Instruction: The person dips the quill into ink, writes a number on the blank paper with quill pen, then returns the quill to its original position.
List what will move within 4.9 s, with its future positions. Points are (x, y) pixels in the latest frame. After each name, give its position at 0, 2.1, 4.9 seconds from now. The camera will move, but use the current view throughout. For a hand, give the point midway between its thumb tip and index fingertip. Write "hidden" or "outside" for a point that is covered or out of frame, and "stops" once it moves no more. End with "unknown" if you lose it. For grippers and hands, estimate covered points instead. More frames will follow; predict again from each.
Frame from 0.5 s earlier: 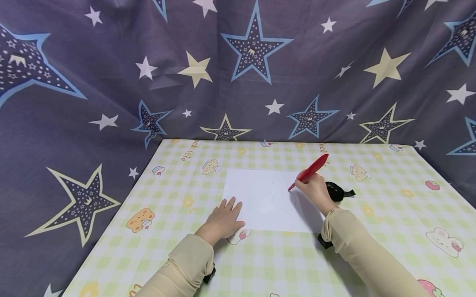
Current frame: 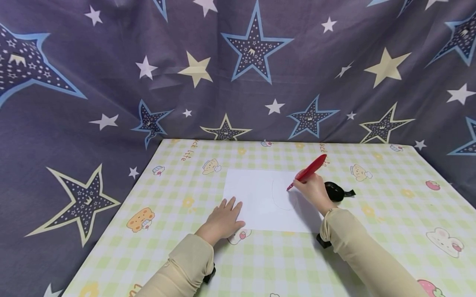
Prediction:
red feather quill pen: (309, 171) (301, 172) (294, 175)
right hand: (290, 180) (282, 181) (275, 184)

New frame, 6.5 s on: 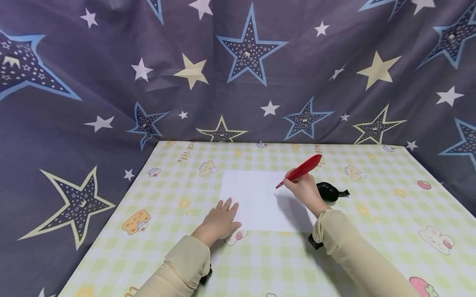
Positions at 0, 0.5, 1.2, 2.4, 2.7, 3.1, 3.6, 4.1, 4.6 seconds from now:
red feather quill pen: (301, 171) (316, 165) (336, 163) (371, 167) (376, 169) (379, 172) (381, 177) (381, 179) (376, 186)
right hand: (280, 179) (291, 173) (309, 170) (339, 171) (342, 172) (347, 174) (349, 178) (348, 179) (346, 183)

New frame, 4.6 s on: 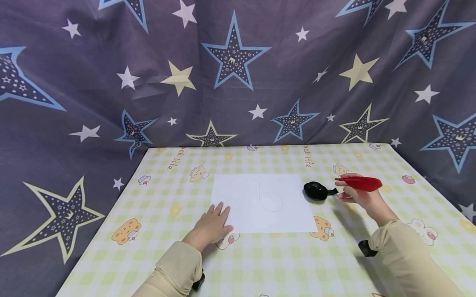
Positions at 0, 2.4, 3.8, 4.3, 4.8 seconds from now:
red feather quill pen: (360, 183) (343, 219) stops
right hand: (332, 182) (325, 204) (328, 204) (328, 204) (328, 200)

